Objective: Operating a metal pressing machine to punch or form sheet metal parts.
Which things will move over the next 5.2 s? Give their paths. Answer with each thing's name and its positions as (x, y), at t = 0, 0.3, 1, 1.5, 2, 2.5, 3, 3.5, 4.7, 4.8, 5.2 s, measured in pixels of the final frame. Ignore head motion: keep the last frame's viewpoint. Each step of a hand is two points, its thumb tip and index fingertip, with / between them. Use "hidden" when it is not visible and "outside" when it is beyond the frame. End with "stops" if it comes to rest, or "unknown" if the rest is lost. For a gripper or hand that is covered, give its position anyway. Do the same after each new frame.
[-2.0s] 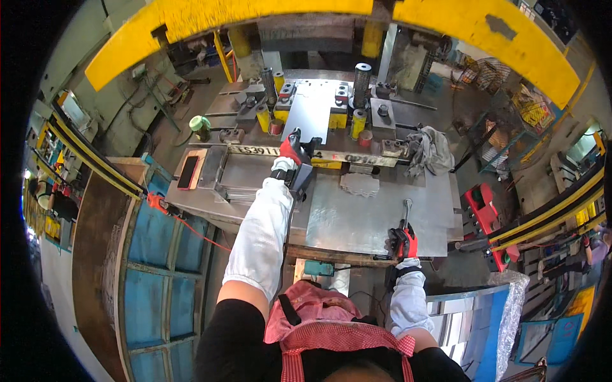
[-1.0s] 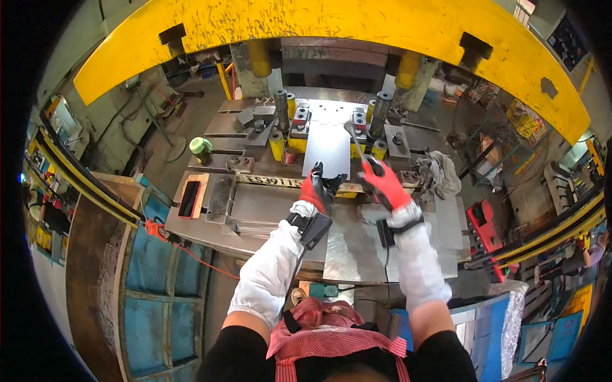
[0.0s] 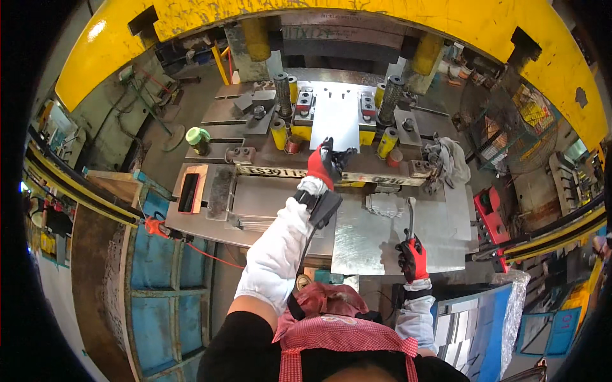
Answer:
wrench-shaped magnetic pickup tool: (411, 220) (428, 236) (442, 238) (442, 238) (441, 237) (443, 237) (443, 237) (443, 239) (409, 216) (406, 216) (402, 211)
rectangular metal sheet: (336, 119) (337, 116) (334, 112) (334, 112) (334, 112) (334, 112) (334, 112) (334, 112) (336, 116) (332, 115) (285, 170)
left hand: (329, 138)/(339, 140) (325, 131)/(339, 134) (274, 259)/(269, 239) (273, 255)/(268, 236) (273, 255)/(268, 237) (274, 253)/(268, 238) (273, 254)/(268, 237) (275, 256)/(268, 239) (328, 138)/(336, 135) (326, 138)/(334, 135) (261, 160)/(259, 151)
right hand: (408, 242)/(408, 235) (422, 256)/(423, 246) (432, 250)/(430, 252) (432, 250)/(430, 251) (430, 250)/(429, 250) (431, 250)/(430, 250) (432, 249)/(430, 250) (430, 256)/(430, 254) (409, 244)/(410, 227) (407, 245)/(407, 230) (404, 249)/(410, 222)

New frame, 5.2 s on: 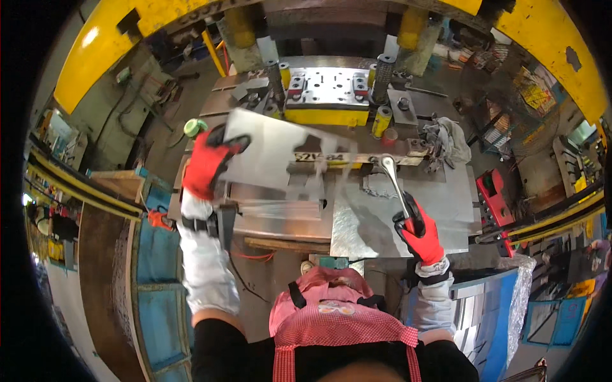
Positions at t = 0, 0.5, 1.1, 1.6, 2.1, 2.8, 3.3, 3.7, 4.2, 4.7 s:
wrench-shaped magnetic pickup tool: (397, 188) (357, 199) (346, 103) (430, 192) (436, 217) (438, 219) (437, 219) (438, 218) (438, 219) (373, 126)
rectangular metal sheet: (274, 153) (322, 193) (332, 107) (330, 108) (322, 103) (325, 104) (325, 101) (325, 99) (323, 105) (326, 105)
left hand: (248, 143)/(246, 135) (277, 128)/(299, 129) (315, 141)/(334, 137) (311, 137)/(328, 135) (304, 134)/(318, 133) (310, 134)/(321, 131) (320, 143)/(321, 138) (322, 146)/(325, 139) (303, 135)/(315, 133) (307, 138)/(319, 135)
right hand: (401, 228)/(405, 200) (373, 241)/(369, 207) (355, 123)/(354, 121) (419, 217)/(427, 203) (427, 233)/(427, 231) (429, 233)/(429, 233) (427, 232)/(430, 233) (427, 233)/(428, 232) (428, 233)/(428, 234) (374, 158)/(377, 144)

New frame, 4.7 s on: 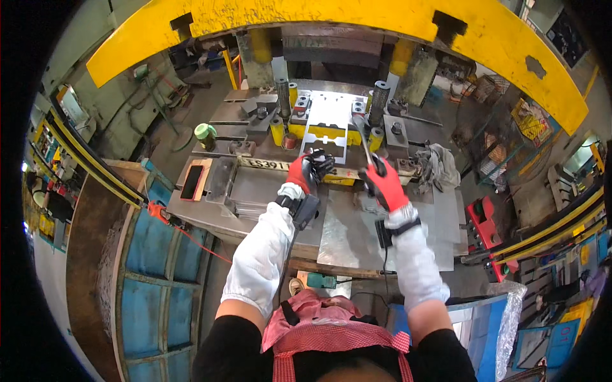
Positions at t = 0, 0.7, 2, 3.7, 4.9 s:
wrench-shaped magnetic pickup tool: (365, 143) (396, 218) (407, 220) (355, 213) (348, 165)
rectangular metal sheet: (327, 124) (232, 273) hidden hidden hidden
rectangular metal sheet: hidden hidden (274, 193) (326, 164) (330, 130)
left hand: (307, 151)/(318, 150) (199, 285)/(202, 282) (224, 265)/(230, 261) (302, 165)/(309, 163) (318, 156)/(330, 156)
right hand: (364, 171)/(368, 160) (394, 239)/(397, 225) (402, 241)/(402, 232) (363, 247)/(358, 229) (357, 190)/(356, 191)

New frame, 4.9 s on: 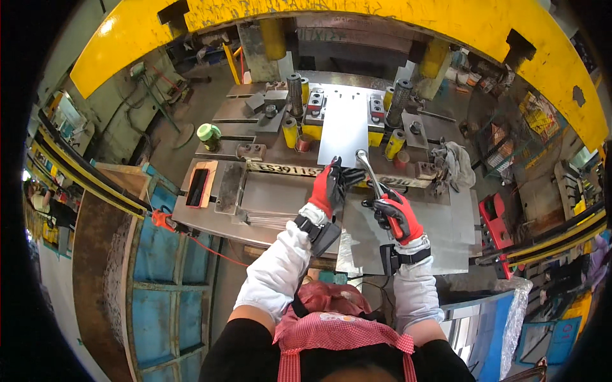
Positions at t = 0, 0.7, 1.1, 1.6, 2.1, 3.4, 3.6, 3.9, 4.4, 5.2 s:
wrench-shaped magnetic pickup tool: (371, 174) (438, 235) (440, 237) (439, 236) (438, 237) (391, 163) (369, 112) (390, 131) (407, 224) (440, 243)
small punched metal part: hidden hidden hidden hidden hidden hidden (349, 98) (365, 103) (391, 204) (391, 204)
left hand: (335, 161)/(348, 161) (332, 153)/(346, 156) (331, 154)/(341, 153) (329, 152)/(340, 152) (327, 157)/(333, 151) (329, 154)/(345, 158) (329, 155)/(345, 161) (333, 159)/(346, 163) (338, 155)/(349, 158) (317, 171)/(321, 165)
right hand: (381, 202)/(380, 201) (429, 250)/(428, 248) (428, 249)/(429, 251) (428, 249)/(427, 252) (429, 250)/(430, 249) (392, 191)/(392, 182) (364, 130)/(361, 133) (392, 159)/(388, 154) (406, 242)/(404, 233) (429, 260)/(431, 252)

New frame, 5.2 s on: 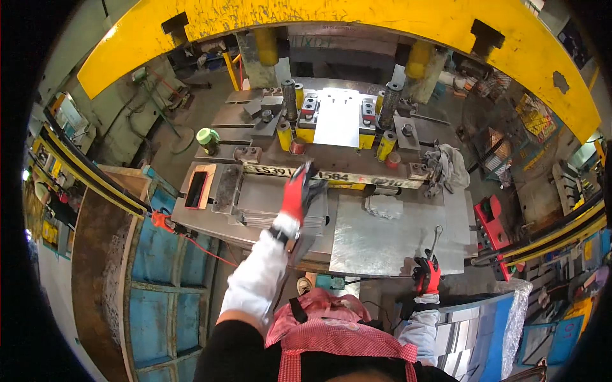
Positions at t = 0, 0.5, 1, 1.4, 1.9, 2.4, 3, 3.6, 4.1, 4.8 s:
wrench-shaped magnetic pickup tool: (434, 244) (432, 243) (433, 243) (434, 243) (434, 244) (432, 244) (433, 244) (383, 157) (378, 123) (409, 223)
rectangular metal sheet: (338, 118) (338, 118) (338, 118) (338, 118) (338, 118) (338, 118) (338, 118) (338, 118) (338, 118) (330, 132)
small punched metal part: hidden hidden hidden hidden hidden hidden hidden hidden (359, 94) (385, 205)
left hand: (309, 171)/(314, 166) (272, 255)/(265, 236) (268, 251)/(264, 235) (270, 252)/(265, 234) (272, 252)/(265, 233) (271, 251)/(263, 232) (271, 251)/(265, 236) (274, 255)/(267, 237) (312, 208)/(312, 201) (314, 151)/(316, 148)
right hand: (424, 260)/(425, 252) (423, 255)/(422, 254) (424, 256)/(424, 253) (424, 255)/(424, 253) (426, 255)/(423, 256) (424, 254)/(422, 254) (426, 254)/(421, 258) (389, 185)/(384, 175) (377, 154)/(373, 148) (404, 250)/(407, 233)

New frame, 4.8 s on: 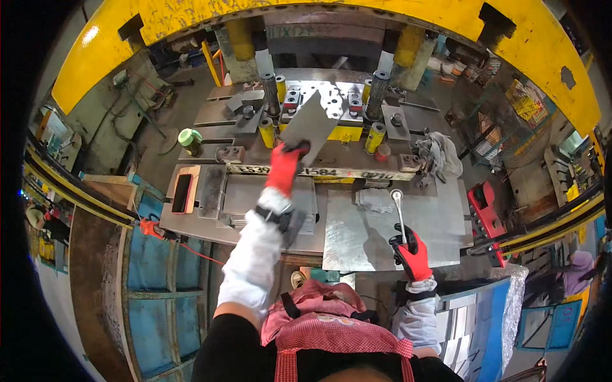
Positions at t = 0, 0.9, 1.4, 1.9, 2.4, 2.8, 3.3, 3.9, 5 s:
wrench-shaped magnetic pickup tool: (401, 217) (355, 139) (340, 119) (396, 172) (425, 225) (425, 226) (425, 225) (428, 227) (384, 162)
rectangular metal sheet: (311, 126) (329, 144) (317, 123) (314, 122) (315, 120) (317, 121) (318, 121) hidden (315, 124)
left hand: (296, 148)/(297, 144) (290, 155)/(314, 157) (309, 162)/(321, 155) (305, 158)/(316, 155) (301, 152)/(309, 150) (299, 151)/(308, 150) (300, 151)/(312, 150) (317, 163)/(319, 157) (299, 160)/(313, 156)
right hand: (396, 245)/(399, 228) (361, 167)/(359, 150) (343, 134)/(341, 134) (389, 199)/(394, 182) (417, 237)/(416, 237) (416, 238)/(417, 236) (416, 237)/(415, 237) (418, 238)/(418, 237) (382, 198)/(385, 180)

